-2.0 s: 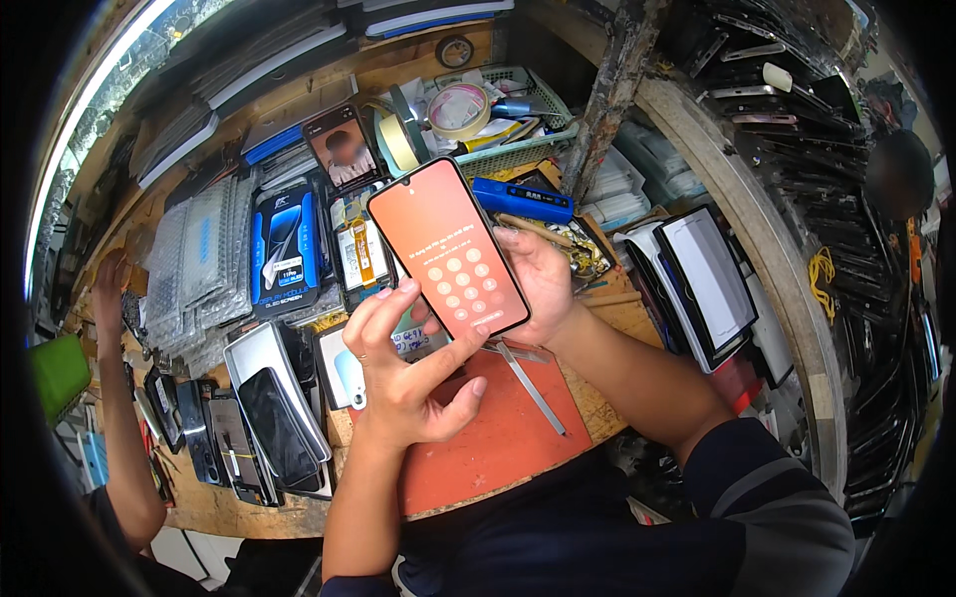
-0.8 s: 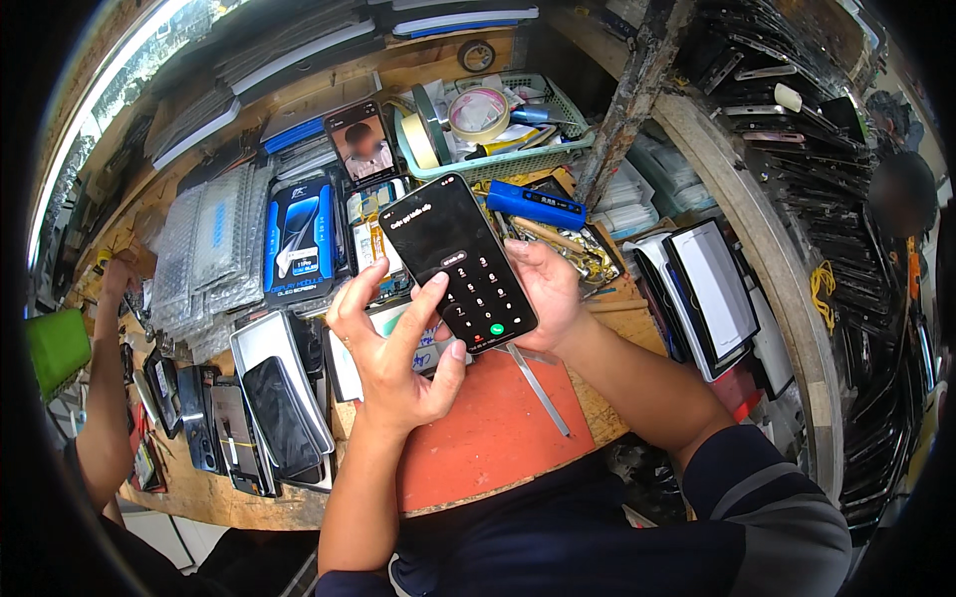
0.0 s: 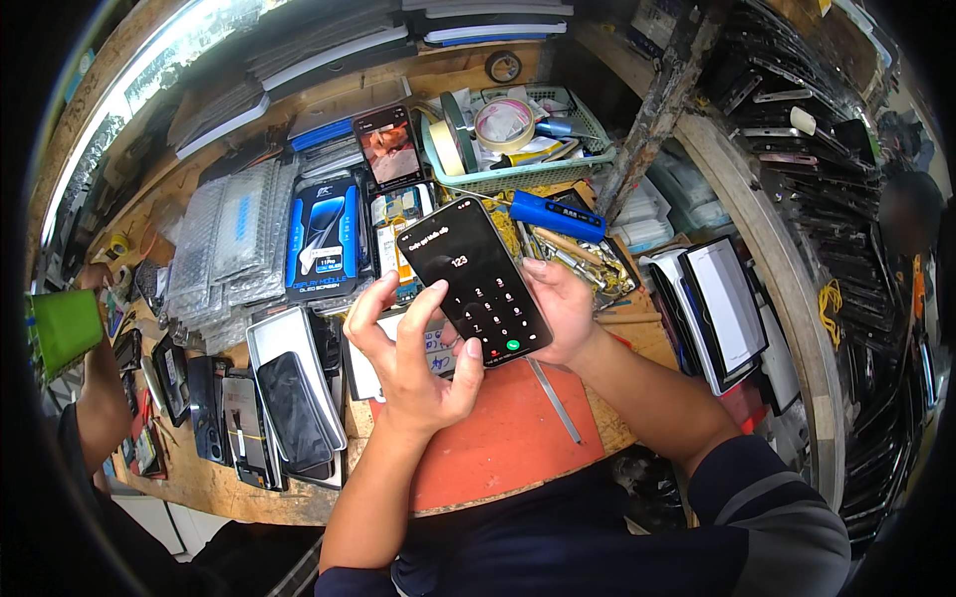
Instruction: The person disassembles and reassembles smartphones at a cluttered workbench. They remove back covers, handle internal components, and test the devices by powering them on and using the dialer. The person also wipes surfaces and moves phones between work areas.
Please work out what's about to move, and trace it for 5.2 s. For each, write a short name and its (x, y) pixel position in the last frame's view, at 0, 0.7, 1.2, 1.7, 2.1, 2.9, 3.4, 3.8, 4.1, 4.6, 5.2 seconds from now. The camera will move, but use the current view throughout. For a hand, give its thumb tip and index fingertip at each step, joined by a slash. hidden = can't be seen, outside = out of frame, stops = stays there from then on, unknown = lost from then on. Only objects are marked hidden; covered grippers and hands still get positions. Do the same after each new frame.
smartphone without back cover: (474, 282) (476, 280) (463, 283) (408, 267) (404, 267) (403, 264) (491, 308) (482, 347) (482, 354) (482, 358) (479, 367)
left hand: (471, 341)/(438, 287) (452, 328)/(416, 285) (485, 330)/(457, 282) (408, 291)/(392, 262) (409, 294)/(391, 260) (416, 296)/(395, 262) (483, 332)/(476, 298) (426, 301)/(420, 291) (415, 301)/(410, 306) (399, 307)/(401, 309) (266, 306)/(295, 302)
right hand: (531, 254)/(447, 272) (530, 257)/(448, 261) (480, 287)/(470, 224) (467, 294)/(446, 285) (469, 293)/(448, 279) (471, 293)/(452, 275) (495, 262)/(486, 261) (459, 318)/(476, 321) (454, 322)/(473, 328) (454, 326)/(470, 329) (450, 329)/(463, 340)

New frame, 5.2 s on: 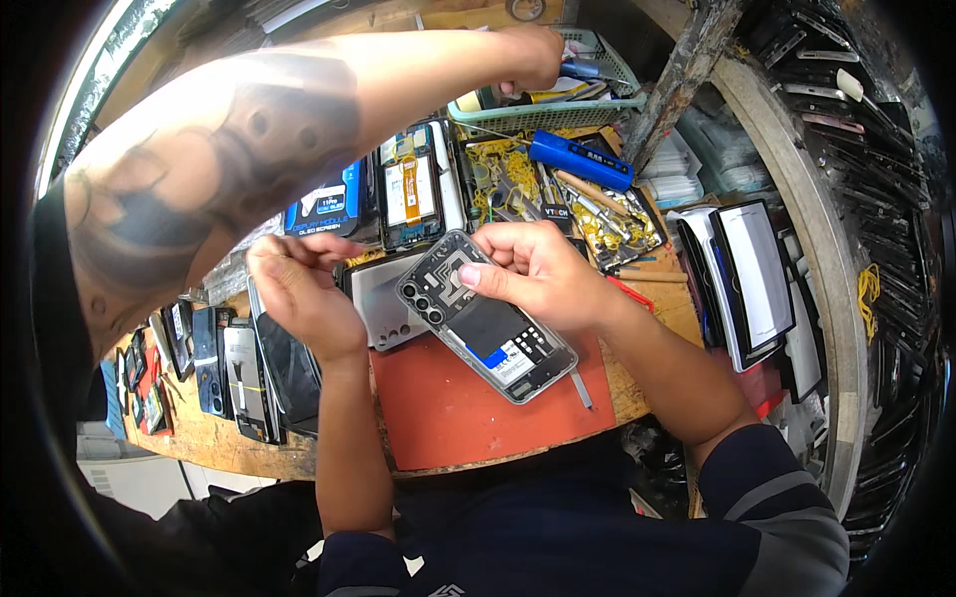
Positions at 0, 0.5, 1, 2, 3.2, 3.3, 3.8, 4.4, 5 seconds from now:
smartphone without back cover: (487, 318) (458, 414) (459, 403) stops
thin brass-colored hand tool: hidden hidden hidden (554, 334) (601, 306) (609, 304) (573, 326) (557, 381) hidden
left hand: (260, 250)/(293, 245) (266, 228)/(298, 248) (295, 286)/(297, 270) (441, 473)/(436, 465) (512, 457)/(509, 454) (507, 454)/(508, 443) (528, 485)/(524, 455) (493, 410)/(512, 341) (500, 410)/(516, 348)
right hand: (456, 274)/(471, 287) (433, 376)/(425, 361) (520, 273)/(529, 260) (559, 322)/(556, 315) (593, 298)/(601, 285) (596, 293)/(606, 281) (552, 318)/(573, 316) (547, 385)/(543, 368) (562, 400)/(543, 377)

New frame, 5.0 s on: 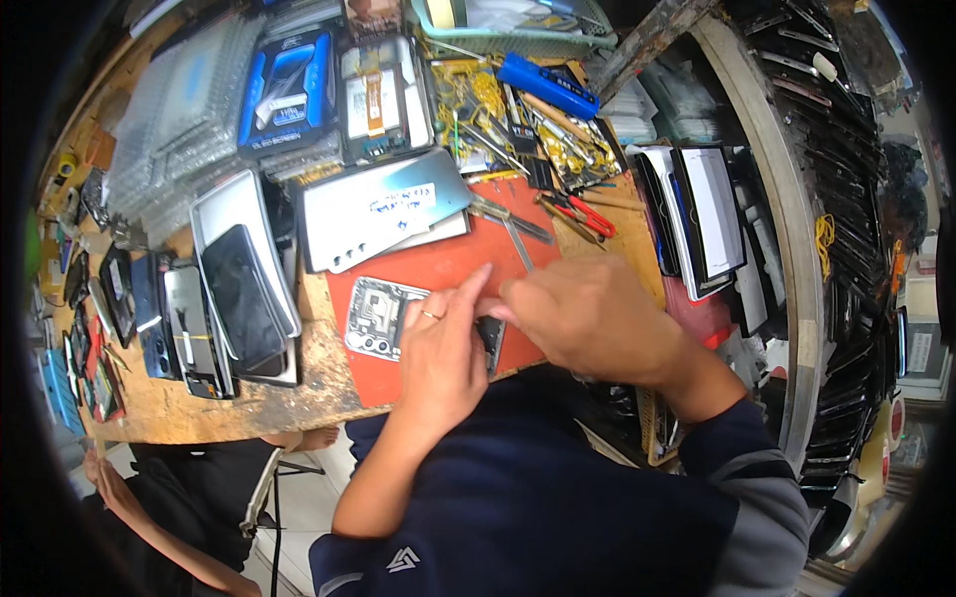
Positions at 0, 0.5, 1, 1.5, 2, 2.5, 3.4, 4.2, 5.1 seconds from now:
thin brass-colored hand tool: hidden hidden hidden (548, 267) (534, 289) (518, 287) hidden hidden hidden
left hand: (464, 334)/(483, 265) (471, 318)/(475, 298) (470, 315)/(469, 307) (481, 324)/(483, 311) (398, 309)/(387, 308) (387, 324)/(382, 339) (383, 319)/(369, 332) (459, 312)/(452, 305) (471, 307)/(455, 287)
right hand: (533, 318)/(513, 294) (545, 330)/(499, 307) (536, 324)/(503, 302) (554, 273)/(540, 234) (518, 297)/(522, 276) (501, 294)/(498, 275) (499, 318)/(501, 303) (507, 319)/(483, 298) (515, 296)/(491, 278)

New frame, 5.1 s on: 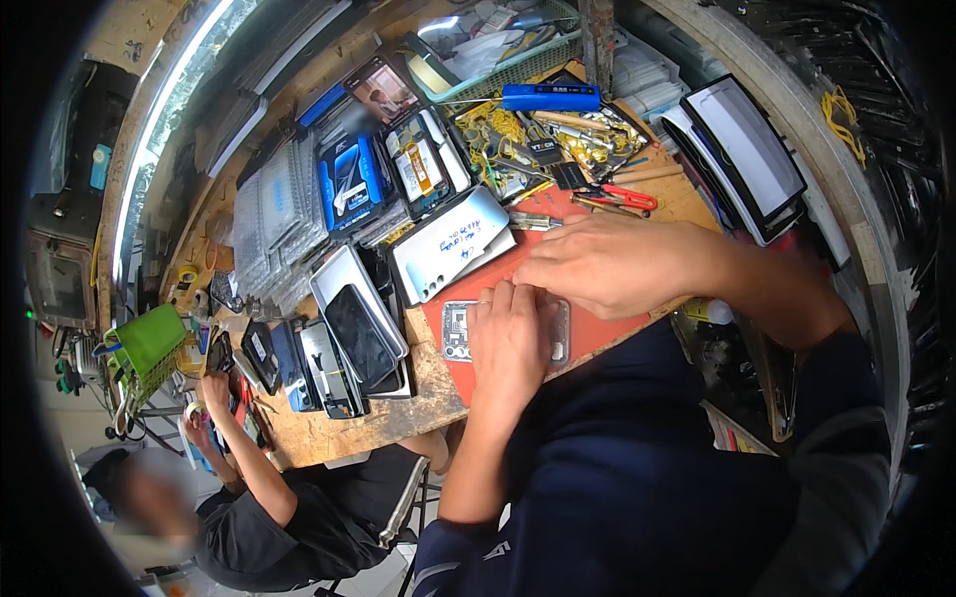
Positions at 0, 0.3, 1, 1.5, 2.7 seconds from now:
left hand: (548, 308)/(531, 294) (544, 304)/(535, 301) (543, 306)/(535, 300) (421, 274)/(410, 283) (502, 319)/(495, 315)
right hand: (564, 288)/(541, 278) (575, 254)/(558, 236) (565, 266)/(555, 252) (554, 313)/(555, 297) (573, 342)/(555, 326)

